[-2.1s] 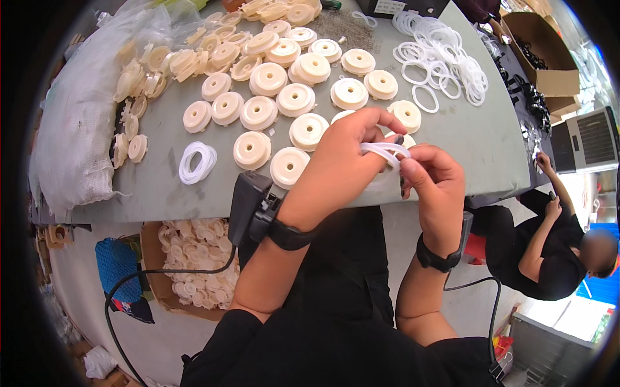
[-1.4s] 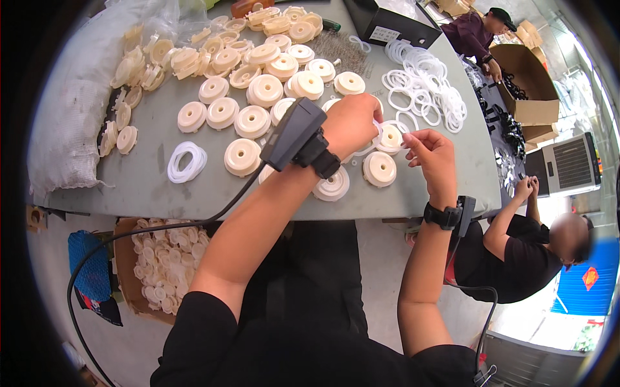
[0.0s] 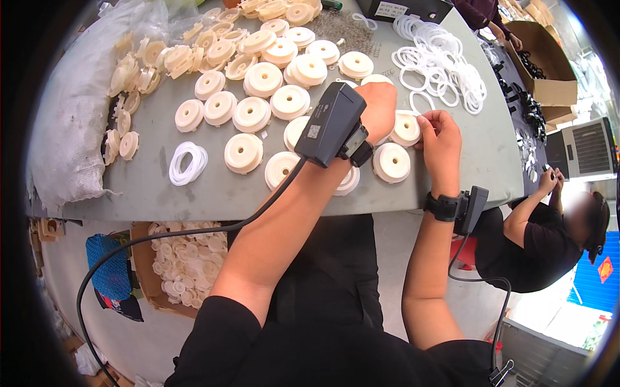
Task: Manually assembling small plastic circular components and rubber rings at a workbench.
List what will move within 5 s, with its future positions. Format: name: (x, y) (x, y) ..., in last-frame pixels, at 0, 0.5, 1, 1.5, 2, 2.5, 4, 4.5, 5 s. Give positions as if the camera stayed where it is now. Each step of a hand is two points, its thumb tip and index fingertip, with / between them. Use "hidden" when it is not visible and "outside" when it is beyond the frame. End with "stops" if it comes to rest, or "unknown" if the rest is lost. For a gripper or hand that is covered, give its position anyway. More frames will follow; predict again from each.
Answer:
white rubber ring: hidden hidden (403, 109) (361, 127) (360, 120) (361, 118) hidden hidden hidden
left hand: (382, 112)/(384, 108) (389, 103)/(386, 103) (394, 102)/(393, 96) (341, 122)/(338, 119) (337, 112)/(341, 112) (339, 110)/(338, 112) (194, 167)/(182, 150) (192, 155)/(184, 146) (191, 146)/(189, 138)
right hand: (422, 118)/(422, 120) (421, 114)/(421, 119) (410, 127)/(403, 121) (380, 126)/(382, 126) (379, 123)/(382, 120) (375, 109)/(380, 109) (235, 161)/(230, 134) (204, 143)/(207, 132) (194, 126)/(200, 119)

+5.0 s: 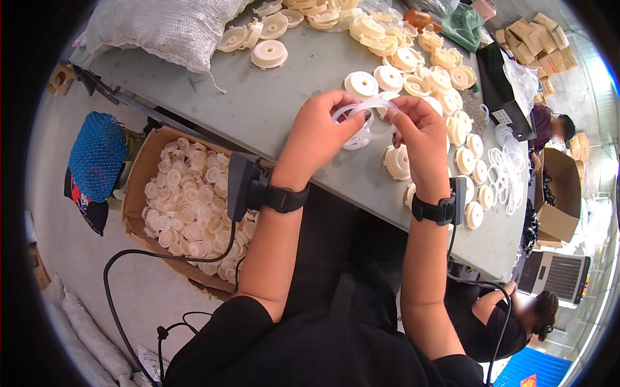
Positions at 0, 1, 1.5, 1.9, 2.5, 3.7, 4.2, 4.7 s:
white rubber ring: (373, 106) (450, 158) (449, 188) (438, 173) (437, 165) hidden hidden hidden
white rubber ring: (351, 114) (374, 131) (418, 188) (414, 185) (417, 185) (403, 154) (403, 146) (401, 145)
left hand: (364, 118)/(357, 108) (404, 127)/(406, 122) (441, 176)/(440, 170) (426, 171)/(425, 159) (423, 156)/(423, 152) (391, 152)/(383, 149) (385, 143)/(387, 136) (385, 141)/(377, 139)
right hand: (389, 110)/(389, 106) (470, 167)/(461, 159) (463, 189)/(459, 180) (450, 180)/(451, 175) (450, 169)/(451, 169) (416, 164)/(417, 159) (417, 155)/(418, 152) (419, 149)/(420, 149)

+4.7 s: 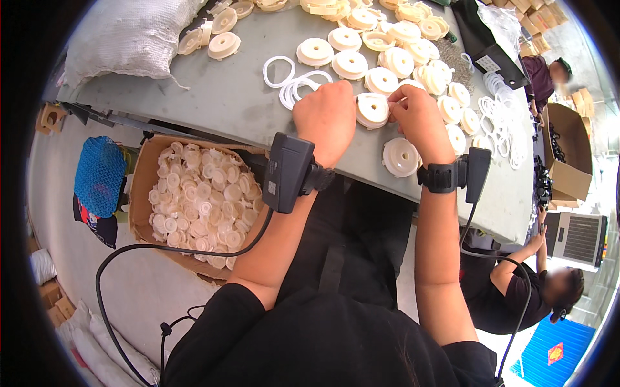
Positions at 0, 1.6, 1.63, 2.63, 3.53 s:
cream plastic disc: (372, 109) (373, 94) (373, 91) (377, 83) (377, 75)
cream plastic disc: (401, 157) (395, 127) (397, 123) (395, 110) (387, 80)
cream plastic disc: hidden (426, 144) (426, 142) (431, 122) (431, 122)
cream plastic disc: (475, 168) (475, 168) (475, 168) (457, 135) (456, 136)
left hand: (352, 101)/(345, 102) (401, 139)/(403, 96) (402, 134)/(404, 92) (400, 131)/(403, 86) (414, 137)/(413, 85)
right hand: (393, 104)/(395, 104) (406, 151)/(430, 120) (407, 147)/(430, 116) (449, 124)/(471, 97) (446, 29)/(454, 21)

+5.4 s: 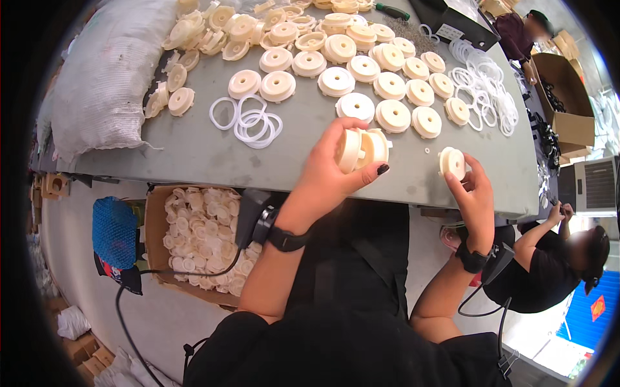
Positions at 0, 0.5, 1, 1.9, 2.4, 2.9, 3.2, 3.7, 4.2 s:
white rubber ring: hidden hidden hidden (360, 136) (383, 155) (384, 143) (384, 138) (382, 144) hidden
cream plastic disc: (375, 150) (356, 151) (370, 145) stops
cream plastic disc: (350, 151) (322, 148) stops
left hand: (380, 162)/(366, 130) (344, 170)/(322, 128) (330, 141)/(311, 106) (335, 132)/(347, 129) (362, 152)/(361, 142) (360, 141)/(368, 130) (362, 135)/(367, 131) (362, 129)/(359, 128) (294, 131)/(291, 115)
right hand: (443, 174)/(455, 155) (447, 166)/(464, 147) (403, 153)/(410, 134) (375, 149)/(372, 126) (401, 158)/(401, 155) (400, 151)/(402, 150) (400, 142)/(401, 143) (399, 133)/(404, 137) (412, 139)/(412, 137)

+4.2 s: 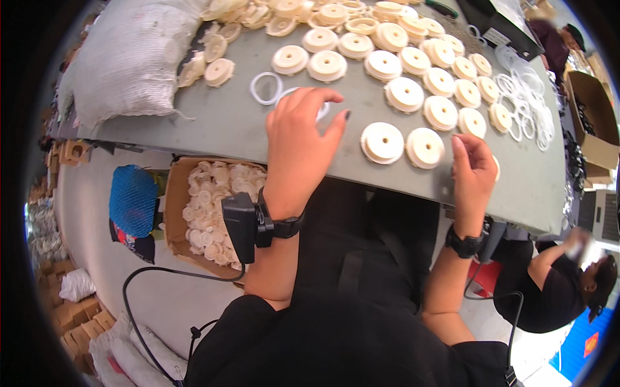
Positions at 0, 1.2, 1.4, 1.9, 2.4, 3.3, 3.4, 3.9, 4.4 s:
white rubber ring: hidden (378, 143) (384, 144) (384, 134) (387, 125) hidden hidden hidden hidden
white rubber ring: (266, 88) (266, 88) (266, 88) (266, 88) (266, 88) (267, 89) (266, 87) (377, 113) (461, 156)
left hand: (339, 117)/(337, 100) (362, 157)/(360, 131) (367, 152)/(366, 133) (361, 137)/(361, 124) (368, 121)/(359, 119) (272, 96)/(262, 84) (276, 100)/(268, 89) (363, 148)/(367, 135) (446, 166)/(450, 129)
right hand: (456, 141)/(455, 140) (404, 157)/(406, 152) (403, 153)/(406, 143) (405, 144)/(406, 140) (409, 126)/(410, 123) (411, 123)/(411, 122) (409, 122)/(410, 122) (418, 142)/(411, 126) (467, 169)/(469, 163)

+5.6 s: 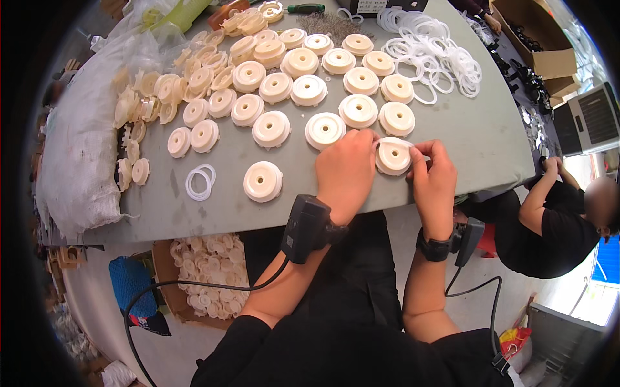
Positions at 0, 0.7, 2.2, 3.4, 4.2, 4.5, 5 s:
white rubber ring: (201, 181) (201, 181) (201, 181) (201, 181) (325, 207) (337, 193) (332, 168)
cream plastic disc: hidden hidden (149, 166) (340, 177) stops
left hand: (374, 145)/(372, 144) (381, 140)/(374, 138) (158, 164)/(151, 157) (191, 180)/(185, 169) (320, 192)/(318, 181) (329, 183)/(329, 173) (326, 166)/(324, 160)
right hand: (413, 152)/(414, 154) (420, 143)/(421, 145) (428, 138)/(427, 138) (421, 140)/(420, 138) (356, 194)/(351, 180) (366, 181)/(369, 172) (364, 157)/(367, 156)

